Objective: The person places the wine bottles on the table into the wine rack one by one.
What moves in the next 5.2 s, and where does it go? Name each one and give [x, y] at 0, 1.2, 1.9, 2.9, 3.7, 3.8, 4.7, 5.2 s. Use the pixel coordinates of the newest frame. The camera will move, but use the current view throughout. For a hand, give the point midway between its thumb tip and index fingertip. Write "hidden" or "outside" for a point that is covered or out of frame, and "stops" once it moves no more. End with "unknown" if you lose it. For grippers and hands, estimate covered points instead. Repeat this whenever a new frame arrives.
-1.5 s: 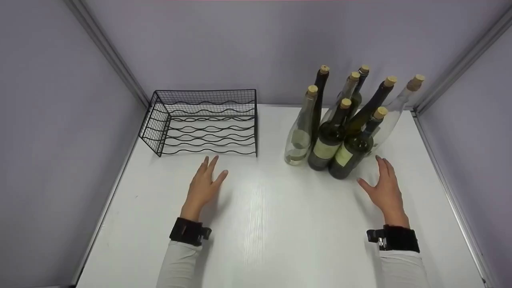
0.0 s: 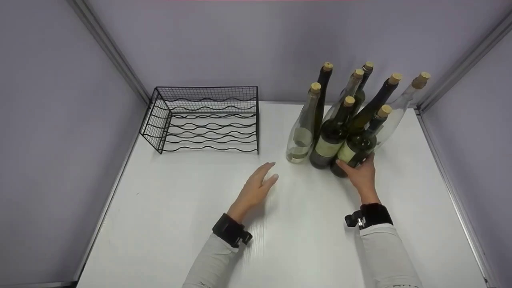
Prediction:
green wine bottle with cream and blue label: [360, 145] [354, 154] [334, 163] [321, 181] [311, 188] [308, 187] [283, 190] [260, 188]
left hand: [274, 168] [280, 173] [275, 160] [282, 181] [279, 195] [276, 196] [251, 198] [229, 200]
right hand: [353, 153] [347, 161] [337, 167] [323, 180] [312, 188] [310, 188] [307, 188] [315, 181]

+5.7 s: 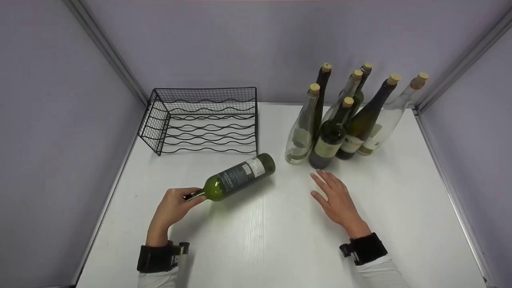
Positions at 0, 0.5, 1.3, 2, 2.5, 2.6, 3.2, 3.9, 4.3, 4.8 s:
green wine bottle with cream and blue label: [233, 178] [219, 175] [199, 166] [183, 160] [173, 151] [171, 149] [170, 140] [168, 137] stops
left hand: [203, 195] [193, 195] [176, 190] [166, 186] [161, 177] [161, 175] [161, 165] [162, 160] stops
right hand: [311, 183] [295, 185] [287, 188] unknown

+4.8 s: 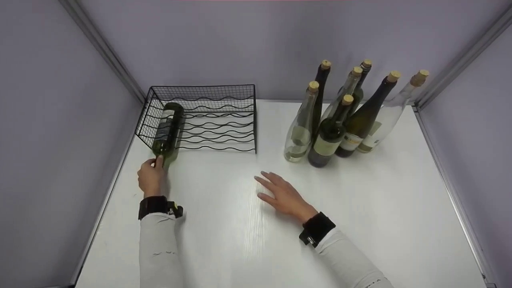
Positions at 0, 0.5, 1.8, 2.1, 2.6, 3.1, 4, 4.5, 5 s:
left hand: [156, 158] [155, 168] [157, 165] [156, 164] [155, 163] [156, 163] [155, 163] [155, 158] [173, 159]

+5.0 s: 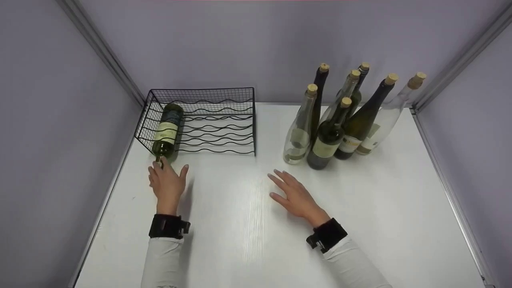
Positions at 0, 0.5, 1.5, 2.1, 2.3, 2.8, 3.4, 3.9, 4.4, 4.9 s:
green wine bottle with cream label: [328, 138] [328, 138] [328, 138] [328, 138] [328, 138] [328, 138] [329, 138] [329, 140] [330, 149] [328, 157]
left hand: [172, 162] [200, 161] [237, 164] [249, 165] [254, 165] [263, 166] [264, 169] [266, 168] [265, 166] [267, 163]
right hand: [269, 184] [281, 183] [319, 171] [327, 159] [326, 154] [327, 148] [326, 146] [328, 146] [326, 153] [324, 162]

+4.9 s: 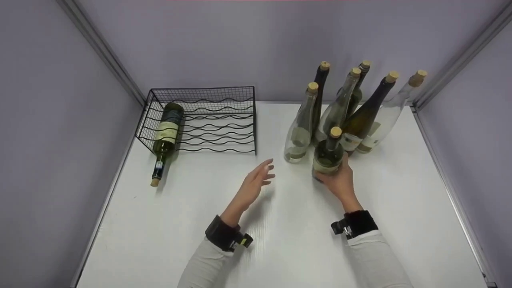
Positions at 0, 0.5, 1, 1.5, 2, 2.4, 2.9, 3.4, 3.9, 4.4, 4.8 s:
green wine bottle with cream label: [329, 155] [318, 164] [308, 170] [305, 179] [302, 184] [297, 183] [278, 186] [260, 186] [240, 181] [222, 177] [214, 174]
left hand: [268, 162] [269, 158] [268, 155] [275, 174] [280, 194] [274, 194] [250, 196] [231, 196] [211, 196] [197, 196] [193, 196]
right hand: [325, 160] [325, 168] [321, 173] [313, 176] [311, 179] [308, 180] [300, 182] [295, 183] unknown

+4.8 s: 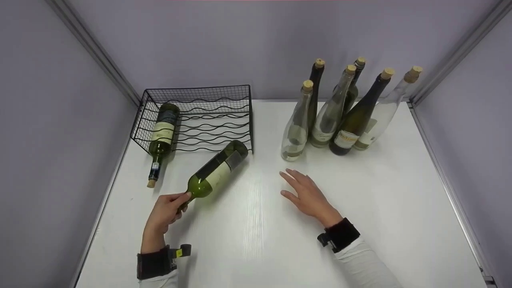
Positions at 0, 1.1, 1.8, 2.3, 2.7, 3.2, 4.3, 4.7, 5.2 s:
green wine bottle with cream label: [211, 174] [197, 167] [185, 157] [183, 150] [183, 144] [187, 140] [190, 136] stops
left hand: [189, 197] [180, 192] [174, 184] [175, 176] [177, 169] [181, 166] stops
right hand: [280, 182] [265, 182] [262, 184] [253, 183] [250, 184] unknown

